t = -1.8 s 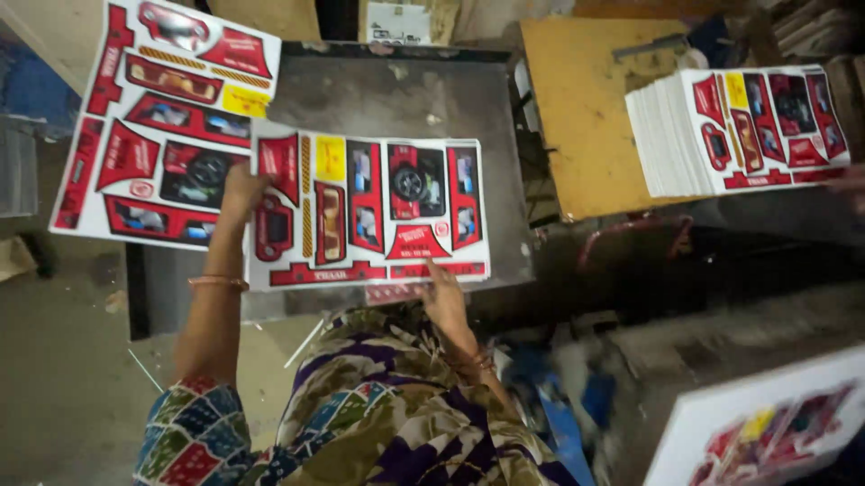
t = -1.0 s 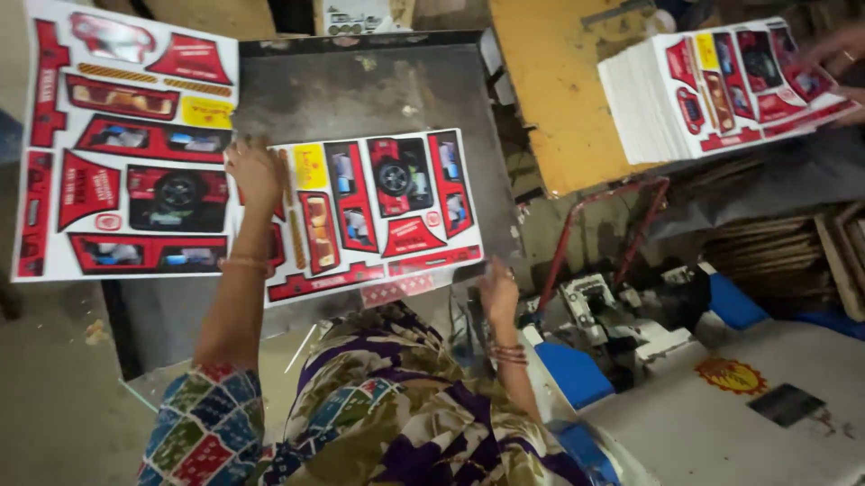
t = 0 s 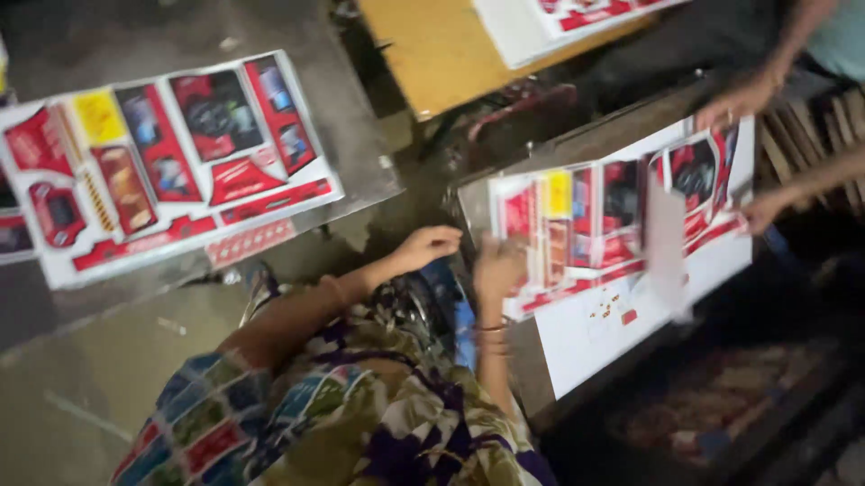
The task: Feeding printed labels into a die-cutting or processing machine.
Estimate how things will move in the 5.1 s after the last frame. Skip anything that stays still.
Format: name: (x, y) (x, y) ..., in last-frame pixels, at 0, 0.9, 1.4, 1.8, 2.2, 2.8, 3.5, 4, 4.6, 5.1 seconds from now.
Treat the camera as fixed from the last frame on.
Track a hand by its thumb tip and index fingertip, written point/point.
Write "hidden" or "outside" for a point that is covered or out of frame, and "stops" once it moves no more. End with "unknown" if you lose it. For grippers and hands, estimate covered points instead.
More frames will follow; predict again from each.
red car sticker sheet: (581, 232) (107, 149) (115, 167) (115, 167) (115, 167) (115, 167) hidden hidden hidden hidden
red car sticker sheet: (689, 182) (689, 182) (689, 182) (689, 182) (689, 182) (335, 172) (180, 184) stops
red car sticker sheet: hidden outside outside outside outside outside hidden hidden hidden (482, 227)
left hand: (452, 246)/(458, 239) (43, 136)/(5, 112) (74, 118)/(65, 112) (315, 206)/(319, 185) (431, 248)/(434, 233) (267, 183)/(266, 181) (61, 137)/(56, 130) (109, 135)/(95, 116) (410, 244)/(413, 230) (406, 223)/(405, 223)
right hand: (492, 244)/(519, 243) (323, 221)/(334, 170) (335, 230)/(355, 199) (464, 296)/(460, 297) (552, 286)/(545, 289) (353, 236)/(362, 217) (316, 238)/(331, 185) (340, 252)/(353, 230) (756, 439)/(734, 434) (405, 262)/(422, 242)

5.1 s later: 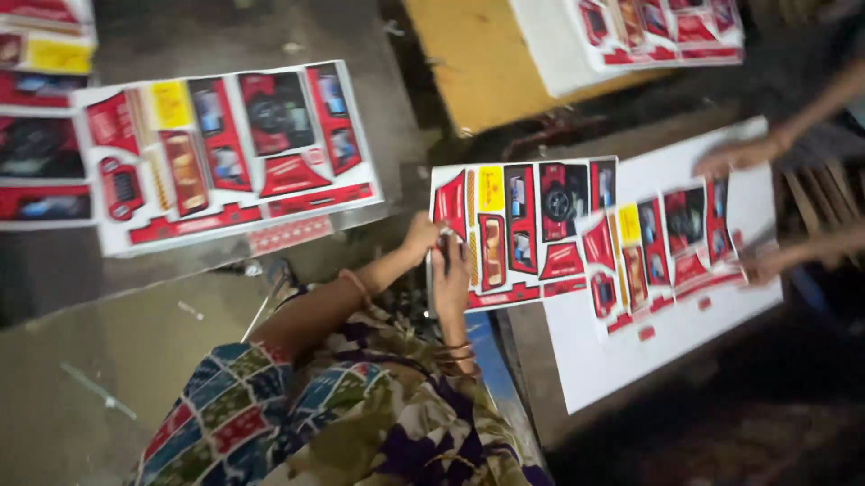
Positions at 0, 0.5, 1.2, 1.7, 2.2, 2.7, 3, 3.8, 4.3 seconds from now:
red car sticker sheet: (524, 229) (230, 174) (217, 169) (217, 169) (217, 169) (217, 169) hidden hidden hidden
red car sticker sheet: (665, 250) (665, 250) hidden hidden (686, 357) (349, 177) (224, 172) (210, 171) (210, 171)
left hand: (445, 220)/(443, 221) (137, 153)/(134, 156) (130, 102)/(122, 94) (394, 209)/(397, 187) (465, 286)/(472, 272) (269, 164)/(261, 166) (126, 152)/(109, 150) (158, 118)/(144, 103) (396, 213)/(397, 190)
right hand: (444, 254)/(462, 237) (313, 235)/(328, 209) (354, 233)/(376, 199) (576, 374)/(561, 371) (620, 331)/(630, 336) (385, 243)/(396, 227) (314, 237)/(333, 209) (385, 255)/(400, 234) outside

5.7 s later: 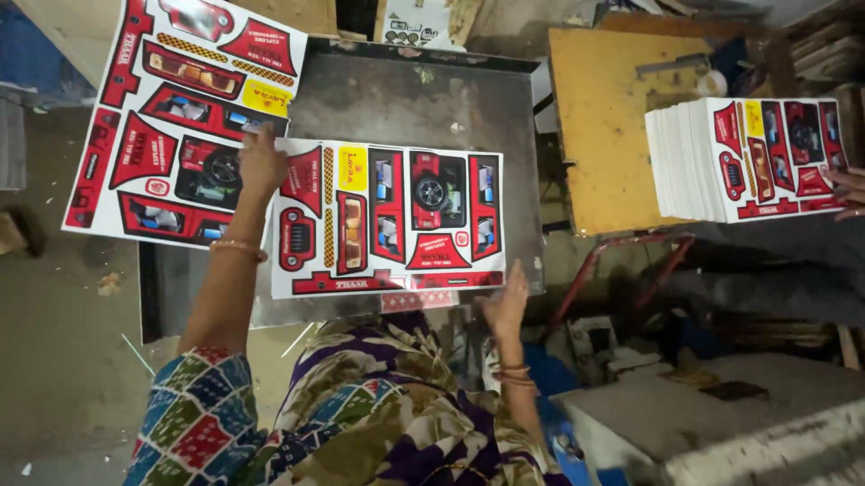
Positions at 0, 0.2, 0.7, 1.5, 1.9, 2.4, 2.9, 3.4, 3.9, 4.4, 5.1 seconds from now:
red car sticker sheet: (389, 219) (392, 218) (370, 215) (370, 215) (370, 215) hidden hidden hidden hidden hidden hidden
red car sticker sheet: hidden hidden hidden (705, 434) (521, 245) (370, 223) (371, 220) (327, 191) (327, 191) (327, 191) hidden
red car sticker sheet: (781, 155) (781, 155) (781, 155) (781, 155) (781, 155) hidden hidden hidden outside (526, 255) (364, 226)
left hand: (282, 148)/(264, 127) (308, 137)/(306, 134) (399, 194)/(392, 172) (569, 358)/(574, 349) (445, 217)/(438, 212) (266, 157)/(244, 145) (283, 133)/(280, 134) (456, 241)/(458, 219) (567, 369)/(576, 358) (426, 228)/(428, 226) (262, 144)/(258, 130)
right hand: (474, 294)/(511, 260) (472, 292)/(511, 269) (497, 330)/(503, 324) (675, 412)/(690, 429) (535, 333)/(549, 318) (445, 291)/(475, 262) (459, 291)/(489, 268) (573, 414)/(572, 413) (727, 483)/outside (533, 343)/(541, 328) (457, 301)/(495, 269)

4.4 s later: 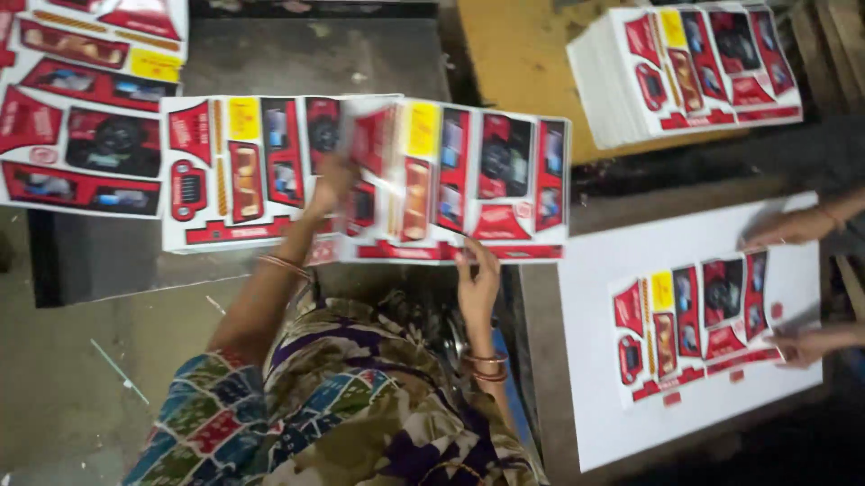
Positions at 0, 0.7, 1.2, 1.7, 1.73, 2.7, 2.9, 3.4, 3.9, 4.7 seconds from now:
red car sticker sheet: (453, 182) (284, 175) (283, 177) (283, 177) (283, 177) hidden hidden hidden hidden hidden
red car sticker sheet: (693, 324) hidden hidden hidden hidden (305, 174) (288, 187) (305, 193) (272, 181) (272, 181)
red car sticker sheet: (710, 65) (710, 65) (710, 65) (710, 65) (710, 65) (710, 65) hidden hidden hidden (578, 292)
left hand: (358, 177)/(361, 176) (181, 116)/(176, 103) (236, 114)/(221, 96) (461, 244)/(466, 224) (468, 254)/(473, 235) (211, 155)/(211, 158) (169, 151)/(163, 145) (198, 115)/(200, 115) (348, 186)/(348, 160) (498, 288)/(501, 284)
right hand: (455, 256)/(465, 242) (393, 240)/(422, 200) (412, 264)/(440, 242) outside outside (364, 239)/(371, 221) (351, 246)/(361, 219) (403, 250)/(426, 222) (499, 334)/(501, 331) (500, 304)/(527, 293)

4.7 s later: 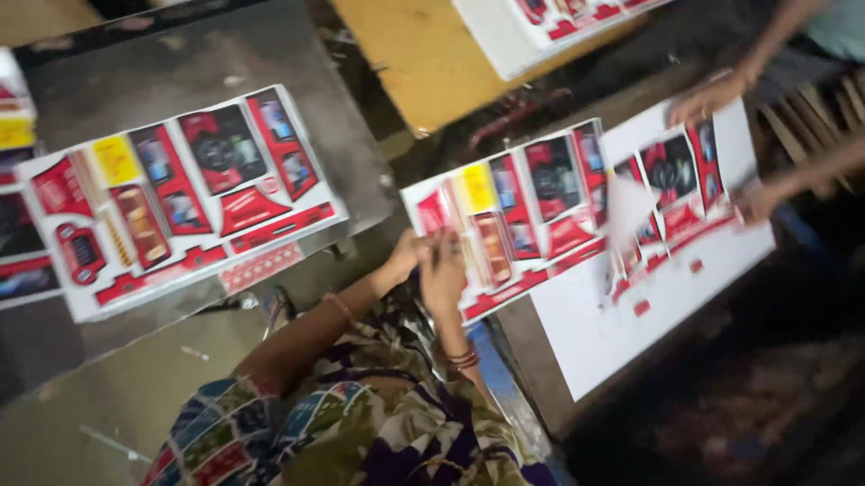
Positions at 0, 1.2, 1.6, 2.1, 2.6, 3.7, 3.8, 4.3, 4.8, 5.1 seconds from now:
red car sticker sheet: (511, 219) (185, 189) (190, 192) (190, 192) (190, 192) hidden hidden hidden hidden hidden
red car sticker sheet: (669, 196) (669, 196) (669, 196) (669, 196) (465, 217) (188, 210) (182, 209) (167, 215) stops
red car sticker sheet: hidden outside outside outside outside hidden hidden hidden (634, 294) (453, 223)
left hand: (435, 237)/(438, 233) (60, 147)/(65, 144) (124, 155)/(111, 138) (397, 228)/(400, 213) (385, 202)/(381, 207) (77, 165)/(79, 167) (70, 160)/(68, 159) (274, 200)/(267, 179) (419, 271)/(423, 258) (361, 215)/(352, 213)
right hand: (435, 249)/(459, 232) (304, 224)/(325, 188) (383, 251)/(394, 234) (758, 377)/(743, 372) (396, 260)/(410, 241) (312, 249)/(336, 204) (315, 252)/(337, 206) (600, 375)/(575, 360) (557, 281)/(576, 286) (378, 276)/(395, 254)

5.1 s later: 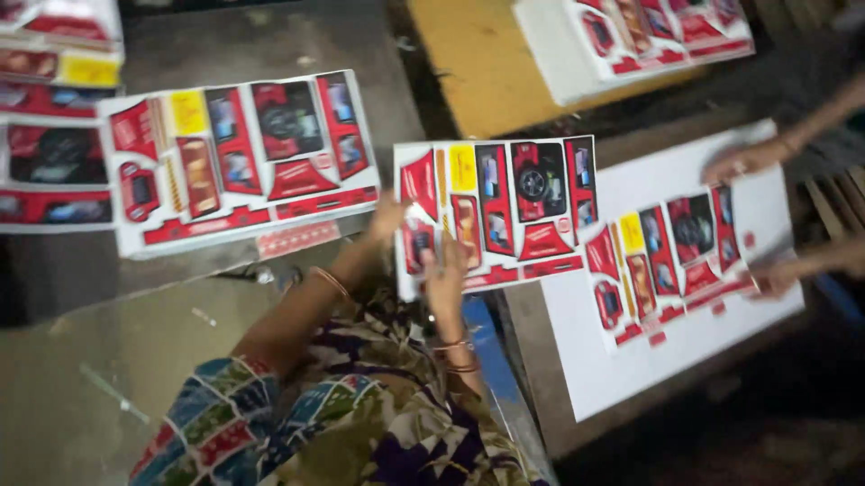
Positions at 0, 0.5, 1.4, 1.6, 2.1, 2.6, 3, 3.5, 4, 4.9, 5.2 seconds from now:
red car sticker sheet: (497, 216) (245, 175) (229, 182) (229, 182) (229, 182) (229, 182) hidden hidden hidden hidden hidden
red car sticker sheet: (669, 259) (669, 259) hidden hidden (726, 357) (400, 192) (214, 190) (231, 192) (223, 190) stops
red car sticker sheet: (662, 27) (662, 27) (662, 27) (662, 27) (662, 27) (662, 27) hidden hidden hidden (514, 255) (335, 200)
left hand: (408, 197)/(399, 194) (122, 150)/(108, 145) (186, 135)/(173, 115) (304, 176)/(299, 155) (475, 289)/(482, 281) (318, 185)/(314, 185) (116, 174)/(102, 173) (124, 142)/(132, 135) (277, 170)/(266, 149) (427, 245)/(430, 242) (209, 200)/(204, 188)
right hand: (427, 251)/(444, 233) (320, 230)/(338, 196) (396, 263)/(411, 244) (497, 322)/(495, 320) (647, 358)/(671, 362) (401, 258)/(410, 241) (299, 251)/(319, 218) (360, 242)/(385, 211) (461, 306)/(468, 301) (418, 277)/(441, 254) (368, 256)/(377, 238)

